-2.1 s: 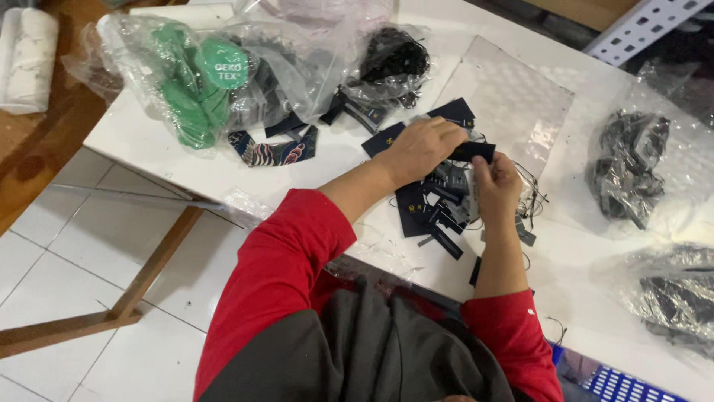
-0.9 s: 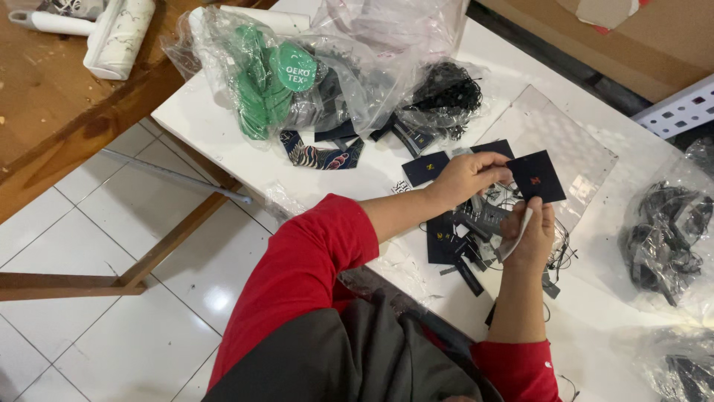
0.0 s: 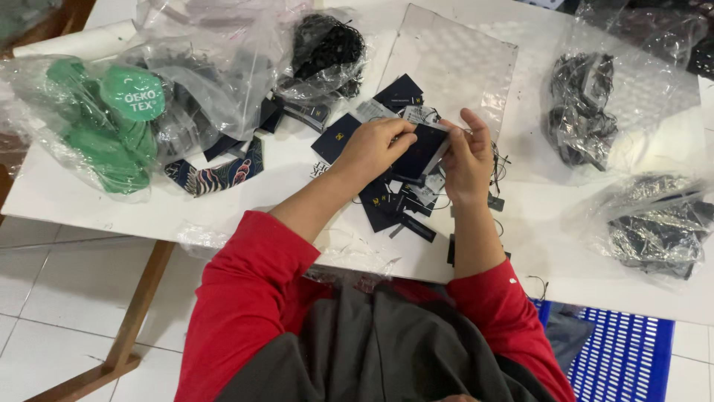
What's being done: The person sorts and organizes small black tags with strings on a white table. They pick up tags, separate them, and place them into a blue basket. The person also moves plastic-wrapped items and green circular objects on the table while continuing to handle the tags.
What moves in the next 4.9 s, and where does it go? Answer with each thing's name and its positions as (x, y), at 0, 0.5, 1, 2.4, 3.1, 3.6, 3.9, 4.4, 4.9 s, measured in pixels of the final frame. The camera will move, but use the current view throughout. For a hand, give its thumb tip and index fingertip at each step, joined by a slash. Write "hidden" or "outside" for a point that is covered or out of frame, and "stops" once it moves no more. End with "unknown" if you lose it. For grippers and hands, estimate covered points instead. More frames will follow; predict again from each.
black tag bundle with gold logo: (421, 152) (417, 151) (422, 152) (413, 165) (416, 168) (411, 167) (403, 176) (407, 175) (477, 268)
thin black tag string: hidden hidden hidden hidden hidden (446, 134) (510, 135) (565, 161) (571, 287)
left hand: (415, 138)/(413, 131) (414, 136)/(412, 129) (415, 137)/(413, 130) (413, 139)/(417, 118) (421, 147)/(423, 137) (411, 153)/(415, 120) (404, 163)/(413, 132) (416, 162)/(429, 144) (492, 261)/(507, 254)
right hand: (458, 130)/(463, 114) (442, 140)/(452, 116) (447, 140)/(455, 119) (422, 150)/(428, 140) (431, 149)/(440, 140) (465, 140)/(478, 142) (516, 137)/(525, 142) (582, 167)/(595, 174) (626, 300)/(640, 307)

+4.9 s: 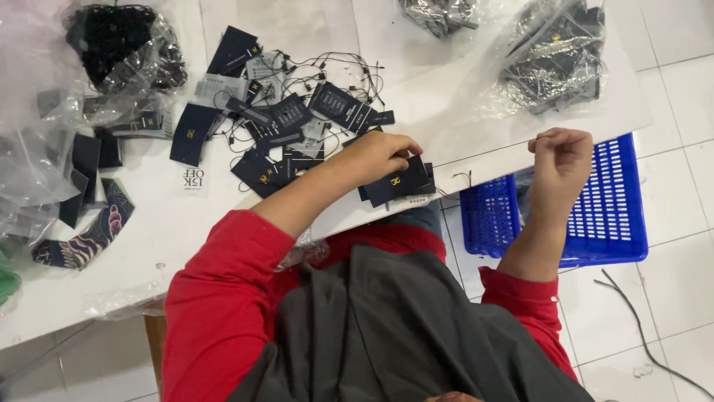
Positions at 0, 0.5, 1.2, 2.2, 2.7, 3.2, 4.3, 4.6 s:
black tag bundle with gold logo: (396, 180) (400, 176) (426, 181) (417, 187) (430, 186) (447, 173) (441, 167) (439, 167)
left hand: (406, 166)/(418, 150) (398, 165)/(411, 149) (404, 194)/(419, 160) (394, 205)/(408, 168) (405, 198)/(418, 161) (400, 175)/(416, 165) (404, 174)/(421, 150) (402, 174)/(425, 145)
right hand: (544, 137)/(557, 138) (450, 188)/(460, 159) (405, 203)/(419, 160) (404, 211)/(395, 214) (415, 203)/(409, 200) (475, 203)/(491, 194) (423, 177)/(441, 144) (424, 175)/(429, 147)

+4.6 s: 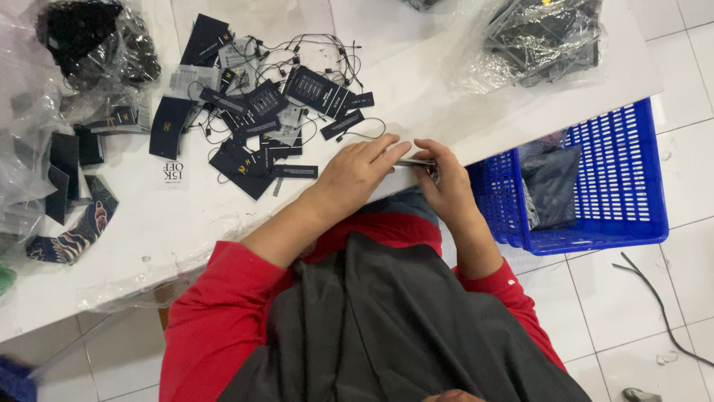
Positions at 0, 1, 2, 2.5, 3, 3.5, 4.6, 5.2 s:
black tag bundle with gold logo: (413, 163) (415, 142) (413, 144) (347, 164) stops
black tag with white text: (264, 100) (264, 100) (264, 100) (270, 102) (265, 101) (276, 73) (317, 22) (275, 83)
left hand: (391, 168)/(412, 137) (393, 141)/(400, 122) (395, 135)/(393, 111) (272, 120)/(268, 96) (253, 98)/(250, 85) (249, 97)/(241, 79) (201, 85)/(197, 80) (242, 85)/(245, 77)
right hand: (417, 167)/(420, 138) (450, 166)/(442, 149) (537, 124)/(544, 119) (377, 120)/(374, 109) (287, 98)/(287, 86) (303, 53)/(302, 52) (351, 3)/outside (287, 77)/(285, 57)

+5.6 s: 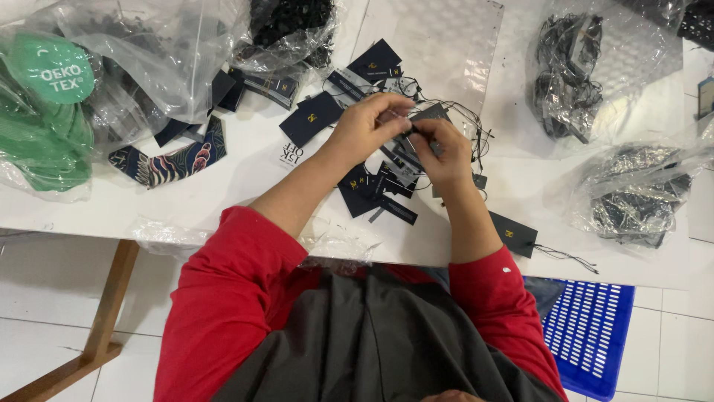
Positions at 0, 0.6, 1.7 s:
black tag with white text: hidden (401, 147) (419, 116)
left hand: (405, 123)/(408, 108) (335, 117)/(343, 98) (395, 137)/(403, 108)
right hand: (414, 135)/(418, 126) (388, 157)/(389, 136) (434, 118)/(456, 89)

